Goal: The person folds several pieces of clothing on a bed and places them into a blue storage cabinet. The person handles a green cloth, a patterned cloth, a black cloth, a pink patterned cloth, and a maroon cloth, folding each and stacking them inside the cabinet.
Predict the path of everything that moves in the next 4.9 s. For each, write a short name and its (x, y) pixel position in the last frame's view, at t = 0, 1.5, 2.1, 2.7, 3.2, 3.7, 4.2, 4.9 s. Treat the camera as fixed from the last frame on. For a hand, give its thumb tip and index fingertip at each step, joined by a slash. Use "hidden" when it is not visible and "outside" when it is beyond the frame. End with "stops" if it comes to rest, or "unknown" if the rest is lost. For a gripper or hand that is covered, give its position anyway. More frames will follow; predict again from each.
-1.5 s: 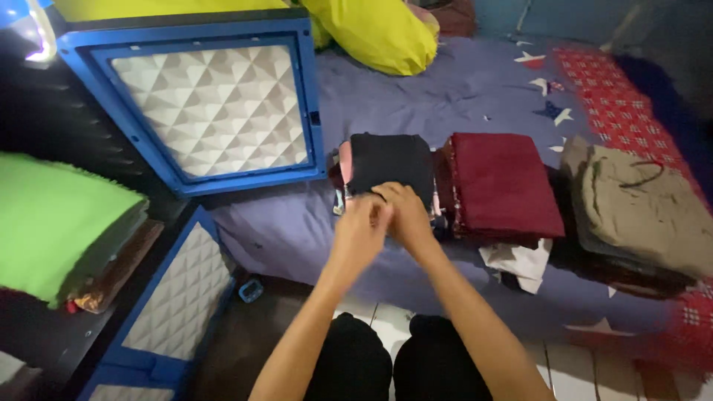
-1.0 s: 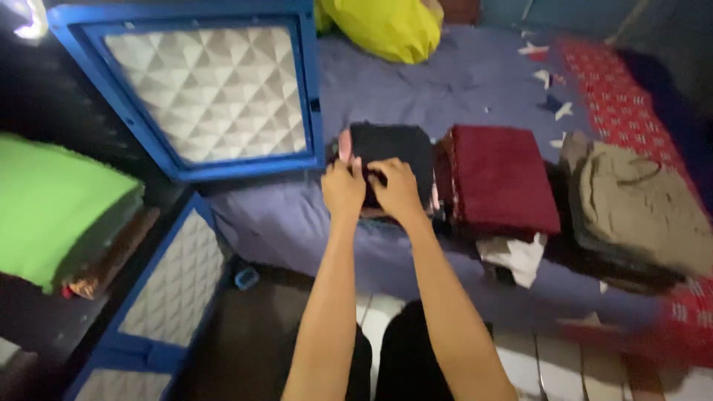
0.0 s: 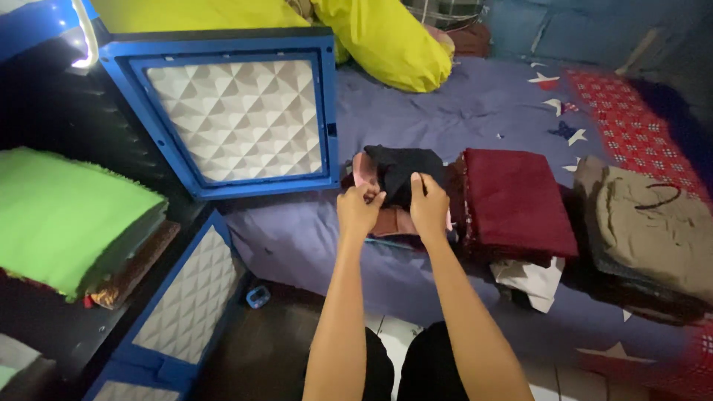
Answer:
black folded cloth: (405, 176) (402, 191) (401, 190) (398, 190) (398, 190) (399, 193) (402, 185) (408, 177)
left hand: (384, 194)/(376, 193) (381, 189)/(370, 190) (384, 182)/(378, 167) (383, 185)/(374, 171) (390, 183)/(387, 171) (378, 181)/(367, 173) (358, 175)/(366, 172) (379, 181)/(373, 190)
right hand: (415, 175)/(414, 173) (424, 185)/(443, 176) (427, 183)/(431, 170) (413, 181)/(421, 172) (402, 181)/(405, 170) (435, 187)/(442, 180) (383, 206)/(388, 181) (415, 175)/(422, 180)

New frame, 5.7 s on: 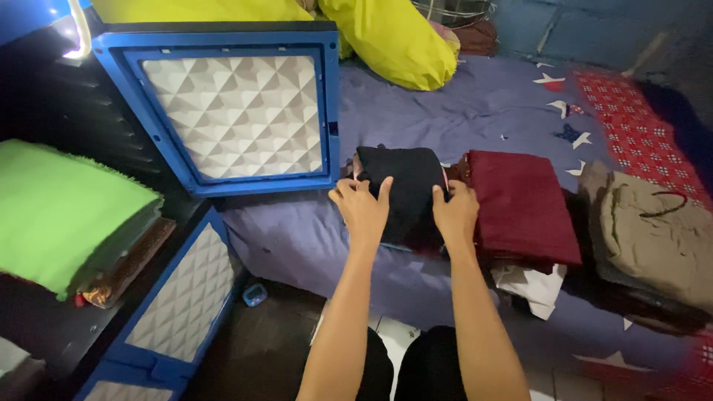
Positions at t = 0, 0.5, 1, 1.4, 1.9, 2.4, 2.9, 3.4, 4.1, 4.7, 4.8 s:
black folded cloth: (403, 192) (402, 192) (403, 192) (405, 194) (398, 207) (367, 228) (309, 252) (244, 276) (183, 286) (110, 335) (105, 336)
left hand: (391, 183)/(368, 185) (376, 177)/(370, 173) (396, 177)/(377, 163) (390, 190)/(374, 153) (384, 213)/(380, 170) (348, 227)/(336, 184) (288, 249)/(268, 199) (217, 272)/(190, 225) (148, 283)/(119, 247) (62, 344)/(19, 302) (53, 343)/(10, 300)
right hand: (437, 187)/(450, 184) (431, 182)/(441, 179) (423, 187)/(428, 172) (422, 192)/(426, 171) (416, 209)/(419, 178) (386, 221)/(387, 183) (329, 239)/(323, 199) (265, 252)/(248, 215) (202, 264)/(173, 235) (118, 299)/(70, 272) (113, 301)/(66, 272)

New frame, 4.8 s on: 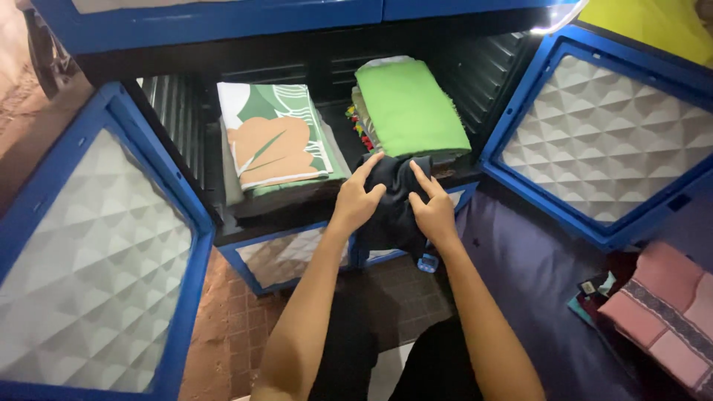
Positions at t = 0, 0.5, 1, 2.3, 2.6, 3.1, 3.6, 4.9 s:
black folded cloth: (393, 204) (395, 206) (360, 207) (289, 141) (281, 141) (278, 140) stops
left hand: (381, 185)/(384, 149) (381, 191)/(381, 156) (345, 197)/(345, 161) (278, 141)/(267, 113) (263, 133)/(244, 118) (242, 150)/(236, 141) (264, 123)/(256, 109) (277, 158)/(268, 138)
right hand: (411, 190)/(411, 156) (413, 193)/(411, 161) (372, 188)/(367, 154) (313, 135)/(306, 111) (308, 138)/(307, 118) (310, 150)/(310, 136) (299, 138)/(292, 121) (307, 160)/(305, 144)

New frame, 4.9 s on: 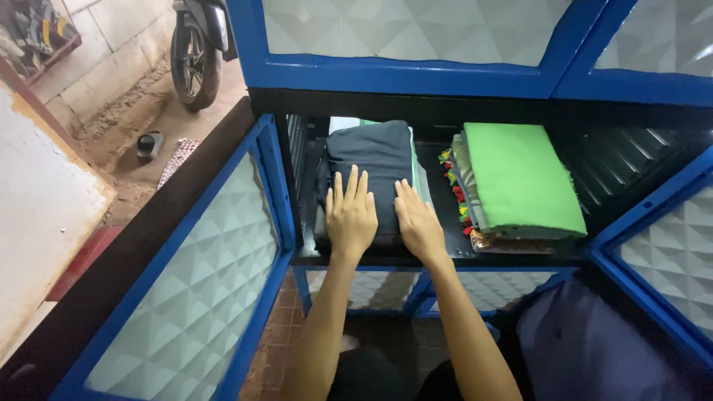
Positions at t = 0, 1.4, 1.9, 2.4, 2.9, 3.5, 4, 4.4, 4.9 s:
left hand: (369, 194)/(364, 172) (405, 215)/(406, 210) (406, 222)/(407, 216) (405, 209)/(400, 207) (409, 214)/(402, 208) (412, 219)/(407, 212) (398, 208)/(394, 201) (412, 225)/(405, 206) (393, 207)/(390, 202)
right hand: (396, 202)/(396, 183) (425, 221)/(432, 224) (425, 222)/(430, 225) (424, 214)/(428, 218) (416, 210)/(413, 205) (426, 209)/(428, 209) (424, 214)/(429, 220) (426, 213)/(423, 210) (430, 215)/(434, 213)

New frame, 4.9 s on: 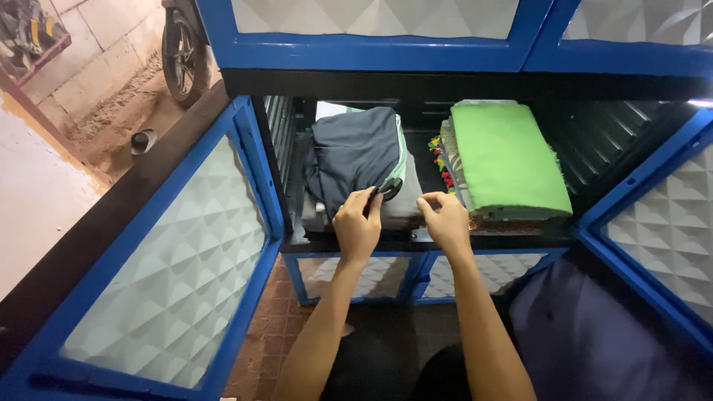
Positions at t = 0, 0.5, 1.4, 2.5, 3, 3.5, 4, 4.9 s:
left hand: (379, 193)/(376, 188) (390, 203)/(387, 193) (401, 215)/(392, 197) (333, 196)/(324, 178) (346, 157)/(342, 141) (334, 169)/(320, 152) (369, 184)/(366, 167) (385, 203)/(359, 184)
right hand: (418, 201)/(422, 199) (422, 201)/(426, 200) (426, 208)/(428, 205) (404, 190)/(402, 191) (372, 184)/(375, 165) (372, 188)/(385, 170) (376, 189)/(375, 170) (415, 221)/(412, 200)

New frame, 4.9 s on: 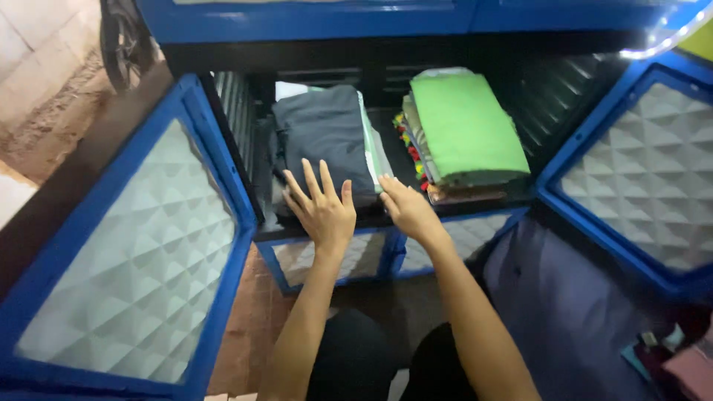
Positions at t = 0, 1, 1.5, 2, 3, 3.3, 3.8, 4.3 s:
pink patterned cloth: (695, 365) (695, 365) (695, 365) (695, 365) outside outside outside outside
left hand: (349, 181)/(322, 164) (521, 251)/(520, 226) (620, 324)/(628, 298) outside outside outside outside outside
right hand: (382, 197)/(378, 177) (526, 257)/(535, 233) (629, 347)/(654, 321) outside outside outside outside outside

